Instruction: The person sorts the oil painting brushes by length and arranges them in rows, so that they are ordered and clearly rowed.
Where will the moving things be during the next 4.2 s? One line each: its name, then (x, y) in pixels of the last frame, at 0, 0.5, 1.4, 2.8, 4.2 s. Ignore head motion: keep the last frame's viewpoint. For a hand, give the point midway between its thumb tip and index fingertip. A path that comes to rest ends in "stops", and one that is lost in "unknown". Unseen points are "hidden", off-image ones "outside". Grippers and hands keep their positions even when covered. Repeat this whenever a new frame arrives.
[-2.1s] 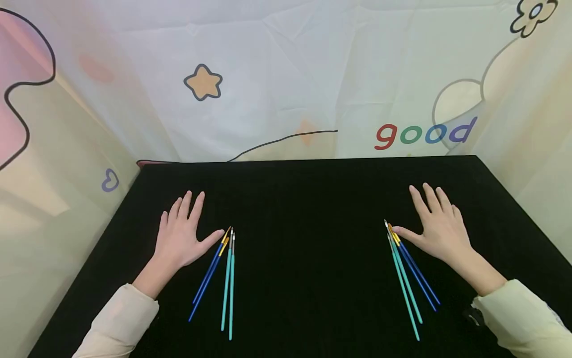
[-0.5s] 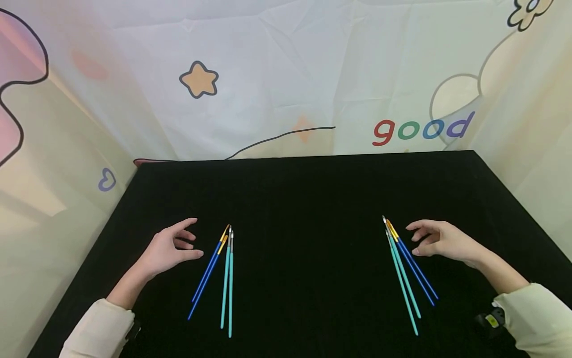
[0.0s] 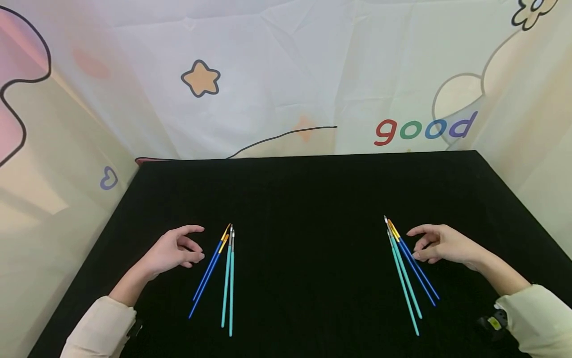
left hand: (212, 237) (219, 243) (223, 251) (223, 255) (223, 258)
right hand: (407, 238) (405, 245) (404, 246) (403, 248) (406, 252)

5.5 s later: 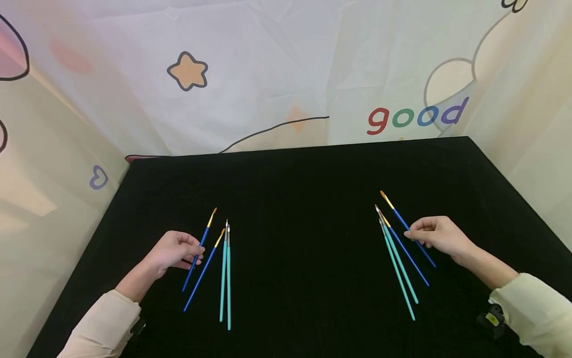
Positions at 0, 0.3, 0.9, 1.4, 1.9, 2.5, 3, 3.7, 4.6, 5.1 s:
short blue paintbrush: (199, 250) (199, 247) (200, 239) (199, 230) (200, 223) (202, 222) (208, 220) (219, 211) (237, 197) (243, 190)
short blue paintbrush: (408, 229) (408, 228) (409, 220) (407, 217) (401, 210) (392, 206) (386, 205) (367, 196) (350, 187) (340, 184)
left hand: (213, 243) (212, 242) (213, 234) (213, 226) (214, 220) (216, 219) (221, 216) (229, 207) (245, 196) (251, 189)
right hand: (402, 231) (402, 229) (403, 221) (401, 219) (393, 213) (385, 208) (379, 206) (362, 197) (346, 189) (339, 185)

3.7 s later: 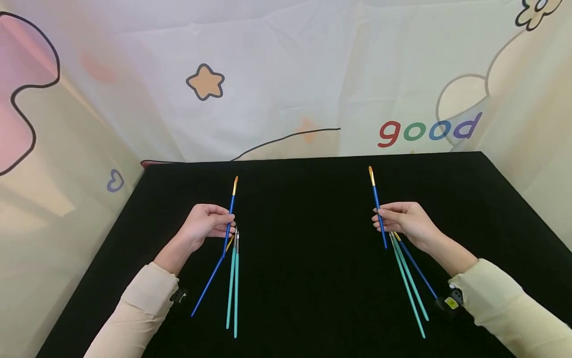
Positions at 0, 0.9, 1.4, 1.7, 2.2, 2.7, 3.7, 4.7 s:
short blue paintbrush: (230, 217) (248, 204) (254, 197) (258, 194) (266, 190) (276, 188) (295, 185) (301, 186)
short blue paintbrush: (378, 207) (361, 197) (351, 194) (343, 192) (339, 189) (334, 187) (327, 184) (319, 186)
left hand: (240, 214) (256, 203) (262, 196) (266, 193) (273, 188) (283, 187) (300, 185) (304, 186)
right hand: (373, 208) (357, 199) (349, 195) (342, 193) (338, 190) (333, 188) (326, 184) (319, 187)

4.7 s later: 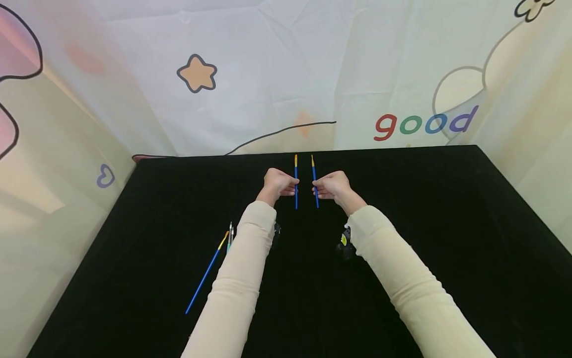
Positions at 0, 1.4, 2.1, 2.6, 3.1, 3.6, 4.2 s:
short blue paintbrush: (315, 181) (303, 187) stops
left hand: (300, 181) (299, 184) (298, 180) (299, 179) (300, 180) (300, 184) (299, 193)
right hand: (315, 182) (312, 186) (315, 182) (319, 181) (325, 181) (328, 183) (330, 188)

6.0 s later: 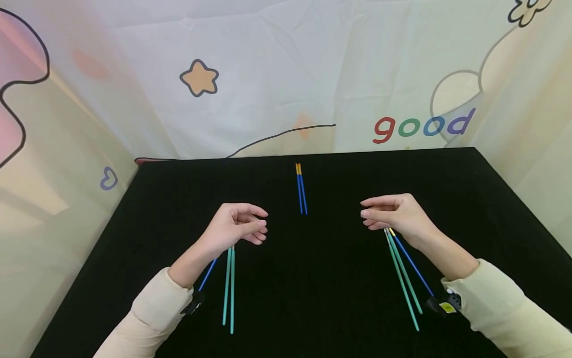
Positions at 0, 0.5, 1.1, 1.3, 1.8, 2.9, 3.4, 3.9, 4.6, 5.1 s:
left hand: (270, 218) (256, 222) (238, 226) (232, 228) (226, 232) (222, 252) stops
right hand: (359, 207) (372, 210) (389, 214) (392, 215) (396, 220) (401, 240) (400, 243) (400, 245) stops

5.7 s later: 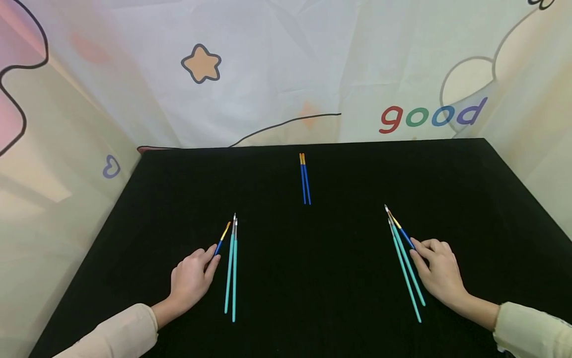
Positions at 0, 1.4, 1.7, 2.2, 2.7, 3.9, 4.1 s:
long blue paintbrush: (212, 262) (209, 262) (210, 258) (211, 253) (213, 247) (226, 222) (228, 217)
long blue paintbrush: (414, 249) (422, 239) (422, 236) (423, 231) (421, 228) (405, 213) (401, 209)
left hand: (227, 246) (222, 249) (223, 243) (224, 238) (225, 233) (236, 212) (238, 207)
right hand: (406, 241) (411, 232) (411, 229) (413, 225) (411, 222) (397, 209) (394, 205)

